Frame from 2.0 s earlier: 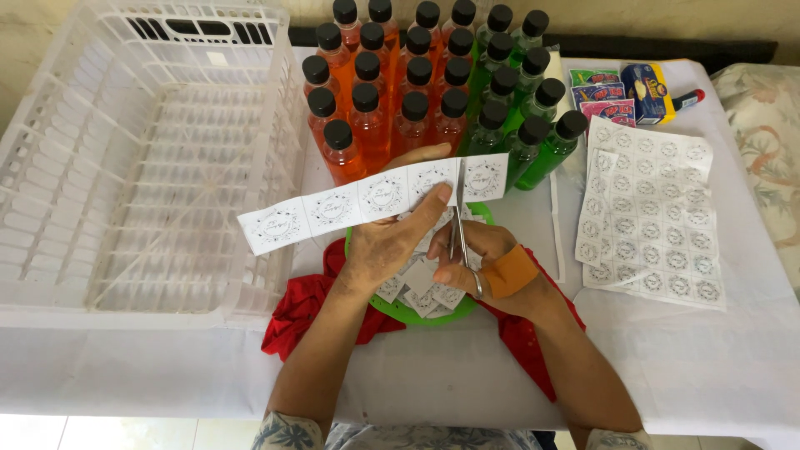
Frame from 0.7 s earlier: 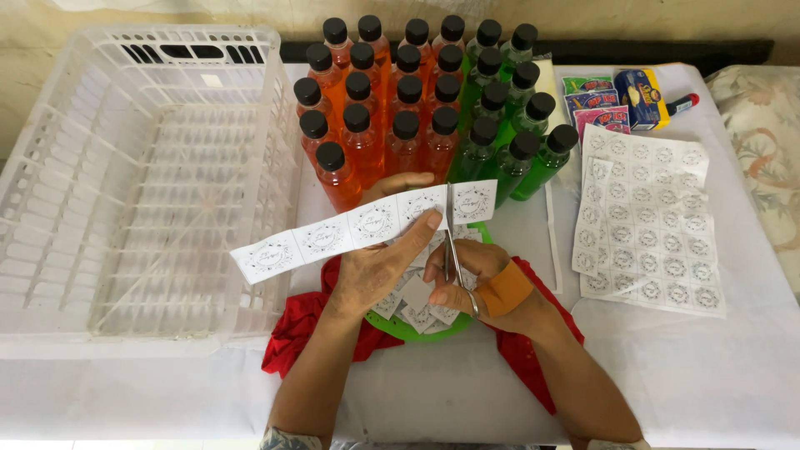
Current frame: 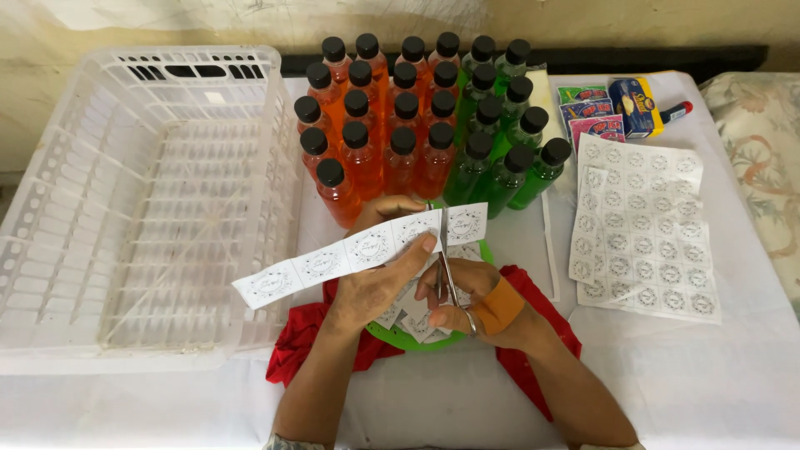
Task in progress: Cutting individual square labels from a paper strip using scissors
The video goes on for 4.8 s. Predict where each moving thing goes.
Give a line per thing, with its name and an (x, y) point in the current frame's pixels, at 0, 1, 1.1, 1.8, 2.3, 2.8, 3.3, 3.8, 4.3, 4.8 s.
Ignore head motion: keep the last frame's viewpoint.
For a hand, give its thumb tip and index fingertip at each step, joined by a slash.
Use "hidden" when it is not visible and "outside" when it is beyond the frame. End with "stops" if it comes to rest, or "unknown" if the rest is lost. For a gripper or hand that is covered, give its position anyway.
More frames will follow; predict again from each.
metal scissors: (445, 265) (422, 255) (423, 254) (455, 244) (439, 253) stops
paper strip of square labels: (365, 250) (338, 246) (335, 241) (373, 216) (360, 233) (349, 240) (350, 246) stops
left hand: (430, 239)/(418, 208) (402, 223)/(390, 193) (402, 223)/(388, 196) (437, 210)/(430, 174) (418, 216)/(414, 222) (400, 207)/(402, 234) (414, 214)/(404, 238) stops
right hand: (426, 317)/(421, 298) (404, 306)/(405, 293) (404, 304)/(404, 292) (427, 285)/(424, 274) (420, 302)/(416, 292) (426, 313)/(412, 302) (423, 309)/(412, 292) (414, 312)/(417, 300) stops

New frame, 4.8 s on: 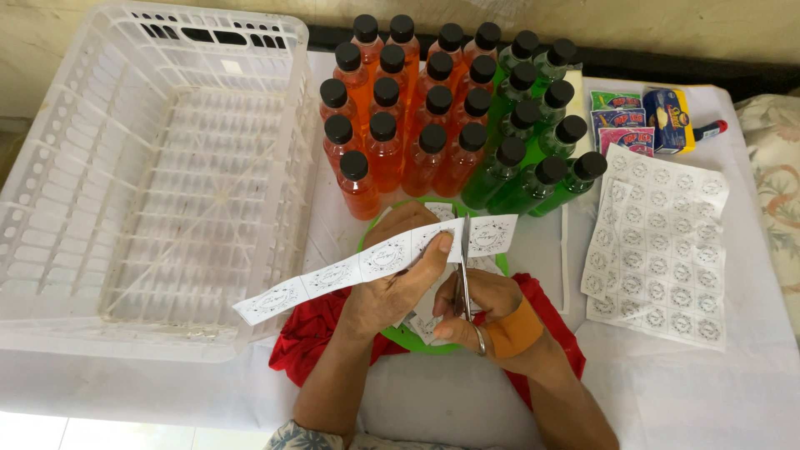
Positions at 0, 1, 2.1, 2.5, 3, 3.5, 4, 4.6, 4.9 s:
left hand: (450, 234)/(440, 255) (450, 233)/(437, 254) (458, 244)/(444, 253) (456, 243)/(445, 256) (448, 242)/(452, 249) (466, 251)/(443, 268) stops
right hand: (434, 331)/(440, 319) (430, 328)/(437, 321) (437, 335)/(441, 317) (433, 330)/(438, 318) (433, 330)/(435, 315) (450, 335)/(442, 316) (440, 331)/(444, 318) (433, 327)/(441, 316) (435, 324)/(442, 319)

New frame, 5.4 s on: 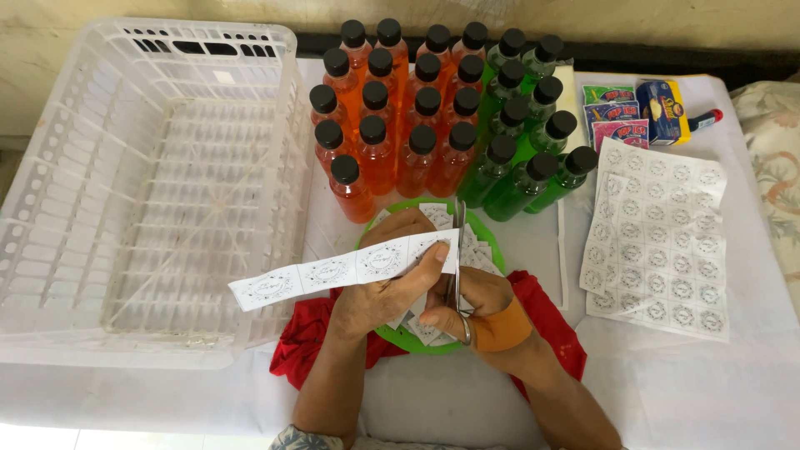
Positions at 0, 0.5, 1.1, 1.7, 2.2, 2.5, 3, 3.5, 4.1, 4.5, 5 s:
metal scissors: (456, 266) (523, 254) (450, 281) (463, 264) (458, 261) (458, 258) (456, 257) (455, 256) (455, 256) (461, 259) (464, 261)
paper strip of square labels: (348, 269) (381, 280) (358, 205) (409, 232) (406, 230) (405, 229) (403, 229) (400, 229) (399, 229) (407, 233) (412, 239)
left hand: (446, 245)/(433, 260) (458, 237)/(447, 268) (382, 210)/(396, 225) (421, 243)/(417, 253) (421, 238)/(415, 254) (423, 235)/(416, 255) (422, 234)/(412, 257) (424, 231)/(406, 258) (425, 224)/(405, 255) (425, 240)/(410, 245) (421, 246)/(430, 229)
right hand: (426, 316)/(431, 312) (479, 276)/(464, 271) (426, 340)/(427, 302) (433, 326)/(432, 305) (440, 327)/(431, 308) (442, 315)/(434, 308) (449, 321)/(430, 302) (429, 325)/(433, 306) (428, 314)/(434, 311) stops

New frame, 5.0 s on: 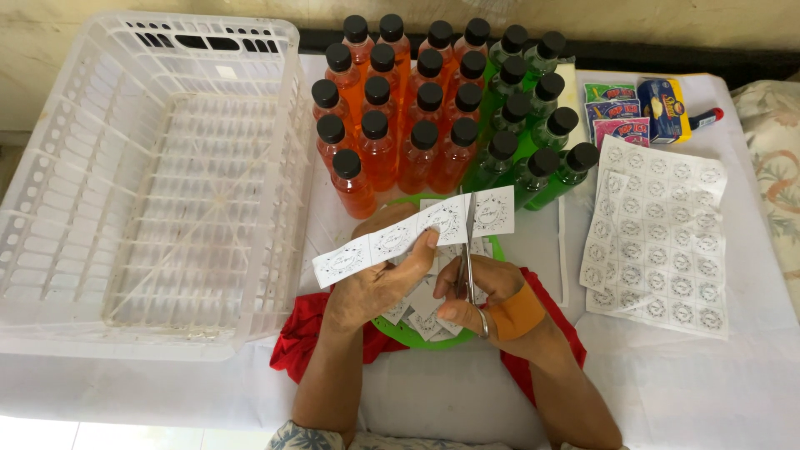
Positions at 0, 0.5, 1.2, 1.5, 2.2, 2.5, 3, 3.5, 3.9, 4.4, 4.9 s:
metal scissors: (468, 255) (466, 252) (465, 252) (452, 262) (462, 266) stops
paper strip of square labels: (415, 233) (412, 231) (409, 234) (396, 245) (406, 256) (406, 254) (405, 252) (393, 263) (391, 261) (389, 266) (389, 269)
left hand: (424, 239)/(433, 223) (432, 239)/(431, 234) (425, 234)/(434, 223) (437, 226)/(438, 245) (450, 235)/(424, 264) (449, 231)/(430, 263) (447, 228)/(440, 266) (455, 237)/(442, 275) (452, 233)/(441, 270) (451, 235)/(439, 269) (457, 240)/(444, 273)
right hand: (438, 307)/(439, 299) (438, 304)/(439, 298) (435, 309)/(438, 303) (422, 317)/(434, 310) (434, 315)/(441, 311) (440, 325)/(446, 312) (446, 332)/(446, 312) (444, 328)/(444, 303) (437, 329)/(439, 299) (435, 326)/(439, 304) (453, 308)/(449, 299)

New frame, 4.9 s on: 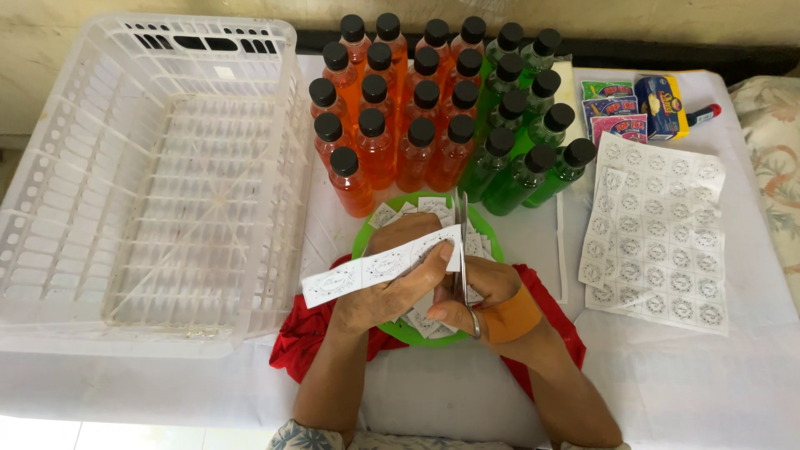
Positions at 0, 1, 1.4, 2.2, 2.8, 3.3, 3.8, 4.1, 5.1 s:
metal scissors: (461, 260) (529, 237) (570, 222) (448, 262) (451, 260) (450, 262) (446, 260) (444, 260) (440, 265)
paper strip of square labels: (384, 266) (418, 282) (431, 239) (385, 212) (420, 228) (417, 227) (415, 227) (411, 228) (406, 231)
left hand: (451, 237)/(438, 271) (458, 249)/(446, 264) (435, 222)/(442, 253) (410, 228)/(404, 204) (437, 219)/(437, 236) (433, 231)/(426, 226) (426, 235)/(422, 223) (422, 236)/(422, 222) (412, 239)/(421, 229)
right hand: (450, 306)/(446, 297) (435, 303)/(439, 275) (450, 306)/(451, 268) (429, 339)/(432, 304) (433, 331)/(429, 295) (433, 337)/(426, 296) (431, 329)/(423, 298) (425, 329)/(420, 298) (421, 329)/(423, 313)

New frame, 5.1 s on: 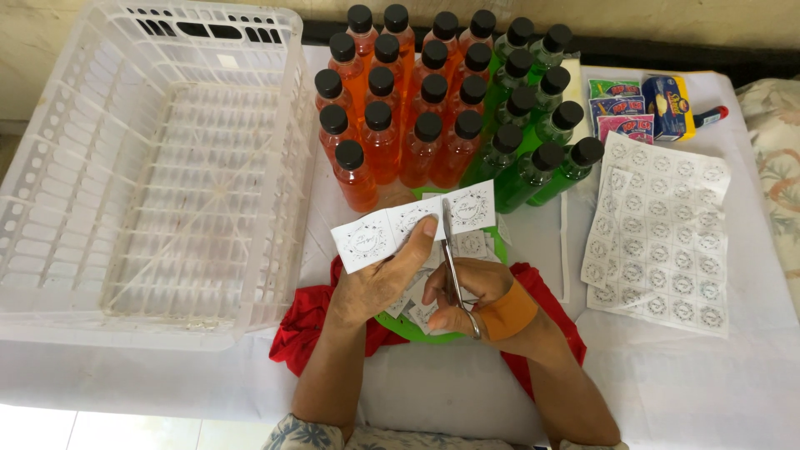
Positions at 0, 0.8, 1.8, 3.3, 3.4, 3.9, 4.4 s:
metal scissors: (449, 257) (446, 257) (461, 259) (472, 249) (472, 249) (468, 246) (466, 243)
paper strip of square labels: (414, 222) (413, 222) (431, 232) (441, 230) (441, 230) (438, 230) (432, 229)
left hand: (419, 231)/(430, 221) (426, 233)/(437, 226) (444, 236)/(454, 231) (454, 225)/(444, 257) (453, 225)/(445, 258) (454, 226)/(445, 258) (455, 232)/(447, 247)
right hand: (428, 320)/(430, 305) (445, 336)/(433, 307) (469, 320)/(438, 290) (445, 305)/(445, 290) (454, 296)/(443, 289) (448, 296)/(445, 286) (440, 299)/(440, 282)

